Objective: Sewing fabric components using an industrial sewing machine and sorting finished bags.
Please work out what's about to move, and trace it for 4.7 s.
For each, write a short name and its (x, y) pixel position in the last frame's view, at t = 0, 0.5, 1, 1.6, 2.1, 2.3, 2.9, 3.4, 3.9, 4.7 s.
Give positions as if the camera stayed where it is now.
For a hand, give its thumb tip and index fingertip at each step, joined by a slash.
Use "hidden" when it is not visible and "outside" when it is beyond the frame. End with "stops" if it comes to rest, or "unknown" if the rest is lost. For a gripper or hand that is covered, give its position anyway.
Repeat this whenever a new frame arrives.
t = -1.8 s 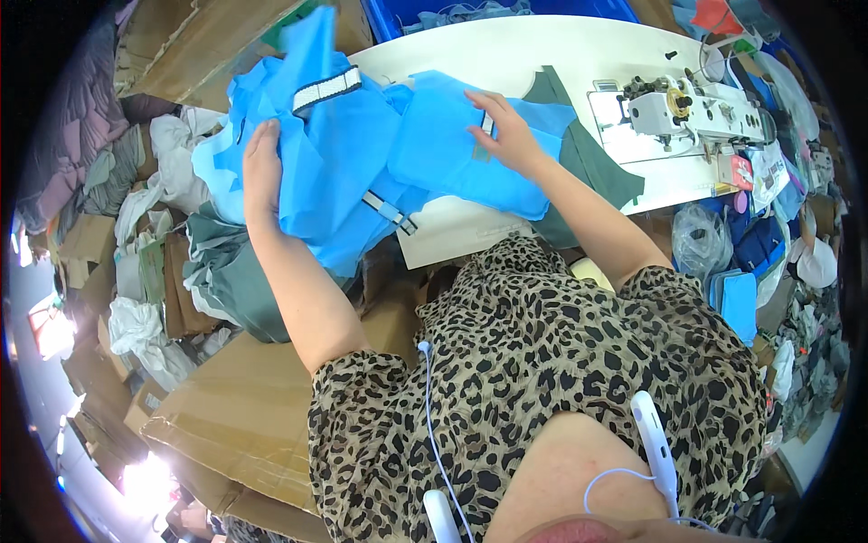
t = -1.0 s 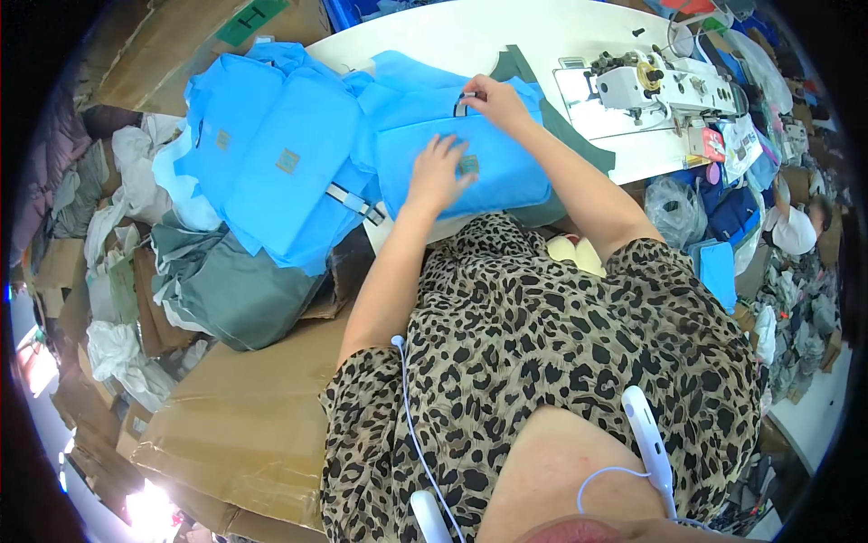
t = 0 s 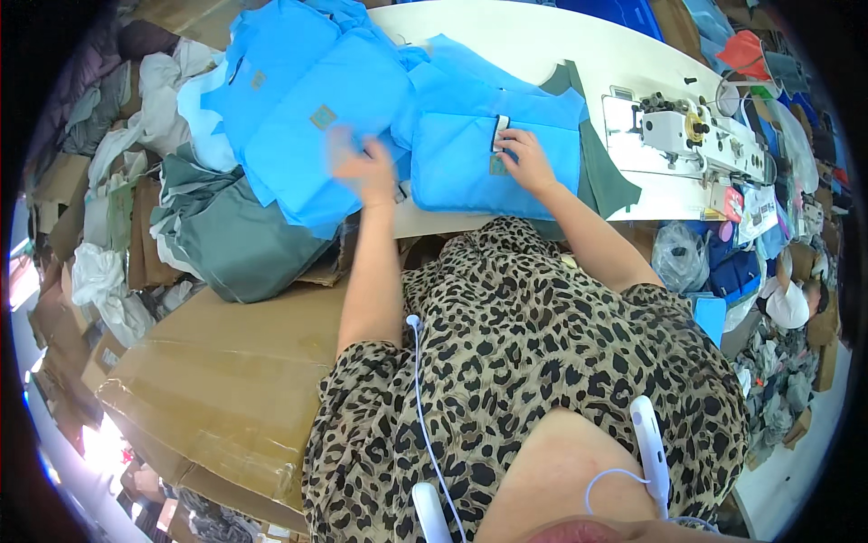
blue fabric bag panel: (328, 125) (330, 115) (349, 63) (479, 106) (484, 107) (484, 131) (476, 141) (478, 136) (479, 133) hidden
blue fabric bag panel: hidden hidden hidden (315, 122) (315, 122) (315, 122) (315, 122) (315, 122) (297, 130) (480, 148)
left hand: (367, 144)/(344, 139) (270, 161)/(255, 166) (268, 143)/(278, 109) (438, 180)/(413, 177) (477, 181)/(461, 163) (498, 216)/(486, 198) (502, 215)/(491, 211) (504, 213)/(489, 220) (295, 148)/(304, 147) (438, 185)/(431, 166)
right hand: (497, 153)/(495, 145) (467, 154)/(463, 145) (430, 79)/(388, 95) (532, 112)/(544, 91) (546, 91)/(560, 86) (540, 99)/(560, 98) (519, 108)/(521, 104) (493, 139)/(490, 131) (499, 143)/(494, 128) (542, 84)/(501, 82)

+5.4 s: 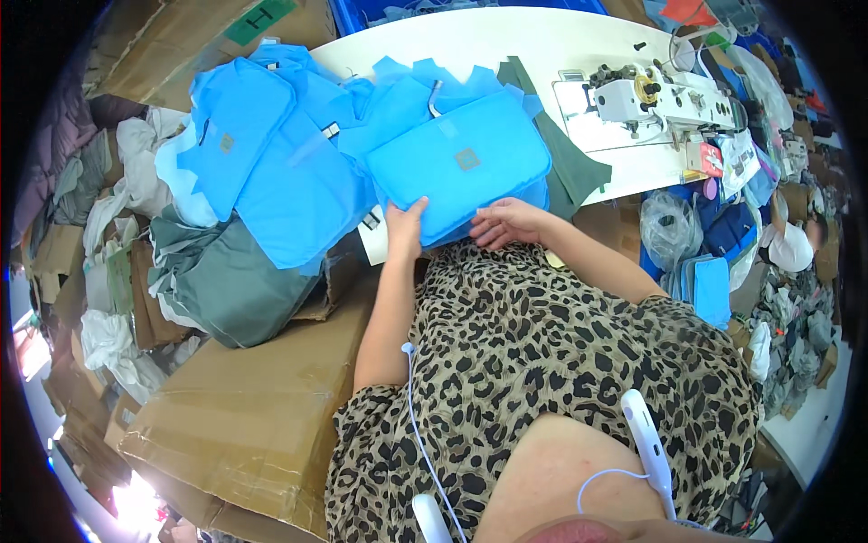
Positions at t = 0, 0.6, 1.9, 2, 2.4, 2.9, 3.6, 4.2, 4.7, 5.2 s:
blue fabric bag panel: (458, 156) (465, 171) (441, 181) (466, 170) (466, 170) hidden hidden hidden hidden hidden
blue fabric bag panel: (301, 193) (301, 193) (286, 204) (287, 200) (347, 167) (465, 160) (458, 165) stops
left hand: (424, 194)/(409, 182) (418, 202)/(404, 187) (309, 220)/(313, 221) (303, 213)/(306, 208) (346, 216)/(369, 178) (394, 184)/(381, 175) (412, 198)/(390, 189) (411, 201)/(392, 195) (411, 202)/(392, 196) (249, 160)/(262, 163)
right hand: (481, 210)/(476, 215) (437, 102)/(437, 91) (455, 151)/(453, 145) (459, 148)/(458, 142) (374, 127)/(351, 76) (467, 134)/(448, 117) (461, 158)/(460, 151) (471, 126)/(473, 122) (464, 157)/(465, 151) (470, 159)/(460, 152)

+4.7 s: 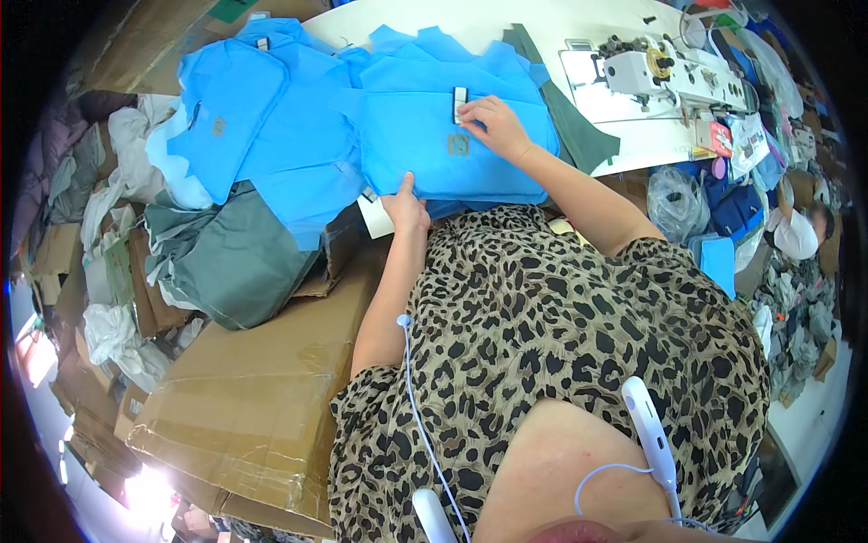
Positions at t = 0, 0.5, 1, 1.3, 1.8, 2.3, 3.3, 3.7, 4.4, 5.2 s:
blue fabric bag panel: (231, 117) (225, 116) (225, 96) (380, 122) (435, 144) (436, 142) (434, 139) (434, 139) hidden hidden
blue fabric bag panel: hidden hidden hidden (258, 106) (258, 106) (258, 106) (261, 104) (284, 93) (419, 149) (461, 140)
left hand: (411, 172)/(391, 167) (242, 138)/(257, 140) (225, 133)/(222, 121) (362, 170)/(356, 153) (431, 194)/(422, 186) (434, 189)/(426, 184) (274, 147)/(278, 158) (261, 123)/(272, 110) (399, 185)/(388, 173) (402, 182)/(428, 183)
right hand: (465, 125)/(465, 120) (472, 128)/(460, 121) (480, 125)/(470, 118) (501, 63)/(486, 67) (429, 105)/(433, 76) (456, 102)/(450, 94) (452, 145)/(435, 116) (452, 131)/(440, 101) (455, 70)/(446, 59) (444, 65)/(441, 42)

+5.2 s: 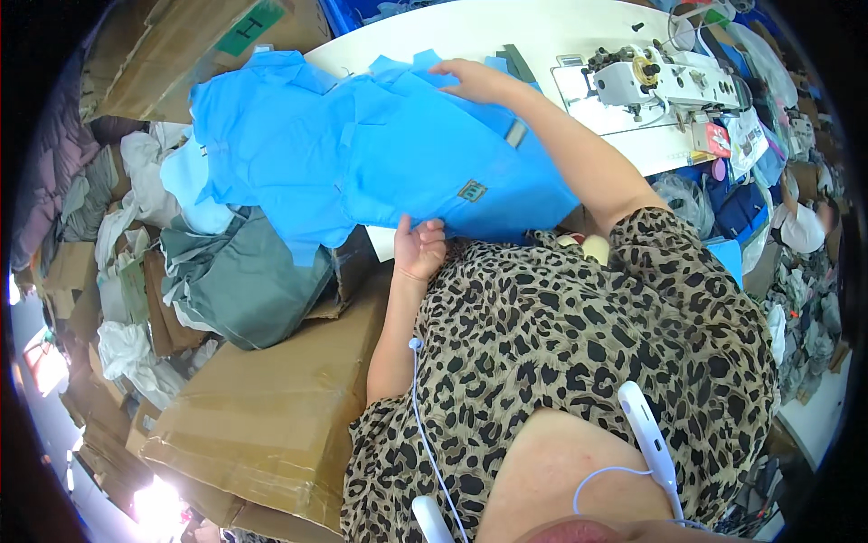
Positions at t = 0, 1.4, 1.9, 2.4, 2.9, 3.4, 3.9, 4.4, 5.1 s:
blue fabric bag panel: (454, 166) (445, 160) (433, 157) (435, 160) (435, 160) hidden hidden hidden hidden
blue fabric bag panel: (275, 152) (275, 152) (275, 152) (264, 157) (313, 134) (455, 166) (441, 165) stops
left hand: (403, 209)/(428, 209) (430, 202)/(427, 209) (342, 219)/(341, 229) (257, 210)/(261, 210) (382, 117)/(359, 102) (380, 178)/(387, 169) (397, 185)/(381, 176) (401, 189)/(386, 182) (330, 186)/(322, 193)
right hand: (433, 94)/(429, 72) (472, 140)/(467, 131) (481, 148)/(467, 139) (478, 145)/(466, 134) (347, 177)/(343, 110) (464, 111)/(454, 105) (460, 94)/(468, 96) (456, 129)/(448, 124) (479, 145)/(456, 133)

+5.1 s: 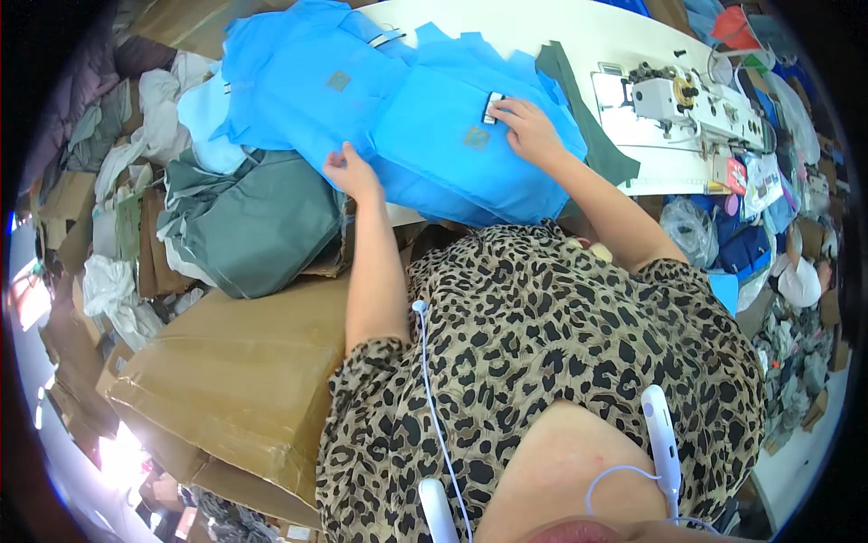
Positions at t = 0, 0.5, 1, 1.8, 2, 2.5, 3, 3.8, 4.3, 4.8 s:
blue fabric bag panel: (319, 88) (273, 58) (446, 126) (457, 139) (457, 137) (463, 134) (463, 134) hidden hidden hidden
blue fabric bag panel: hidden hidden (312, 104) (312, 104) (312, 104) (311, 103) (288, 74) (452, 140) stops
left hand: (352, 141)/(341, 148) (282, 80)/(265, 80) (431, 173)/(418, 156) (461, 186)/(452, 175) (463, 186)/(457, 179) (313, 141)/(298, 160) (272, 108)/(255, 95) (419, 180)/(411, 166) (451, 188)/(443, 174) (460, 186)/(451, 178)
right hand: (512, 129)/(492, 113) (509, 128)/(490, 113) (500, 54)/(476, 66) (486, 120)/(484, 113) (481, 129)/(482, 120) (490, 151)/(484, 118) (476, 133)/(474, 103) (489, 132)/(488, 89) (473, 113)/(482, 109) (473, 128)/(474, 121)

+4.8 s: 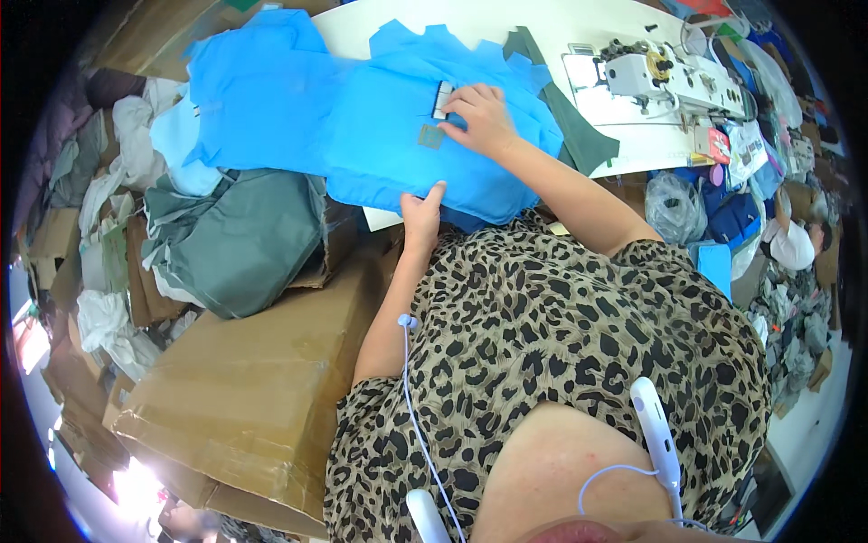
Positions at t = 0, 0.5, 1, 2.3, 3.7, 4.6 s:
blue fabric bag panel: (262, 106) (253, 101) (425, 102) (440, 137) (521, 157) hidden
blue fabric bag panel: hidden hidden (239, 92) (239, 92) (388, 132) (420, 140)
left hand: (438, 181)/(429, 173) (287, 136)/(277, 143) (370, 162)/(378, 156) (420, 194)/(430, 186) (433, 205)/(428, 201) (456, 211)/(462, 205)
right hand: (447, 121)/(447, 113) (454, 131)/(444, 111) (509, 45)/(482, 53) (449, 123)/(447, 115) (513, 46)/(484, 53) (415, 130)/(419, 123)

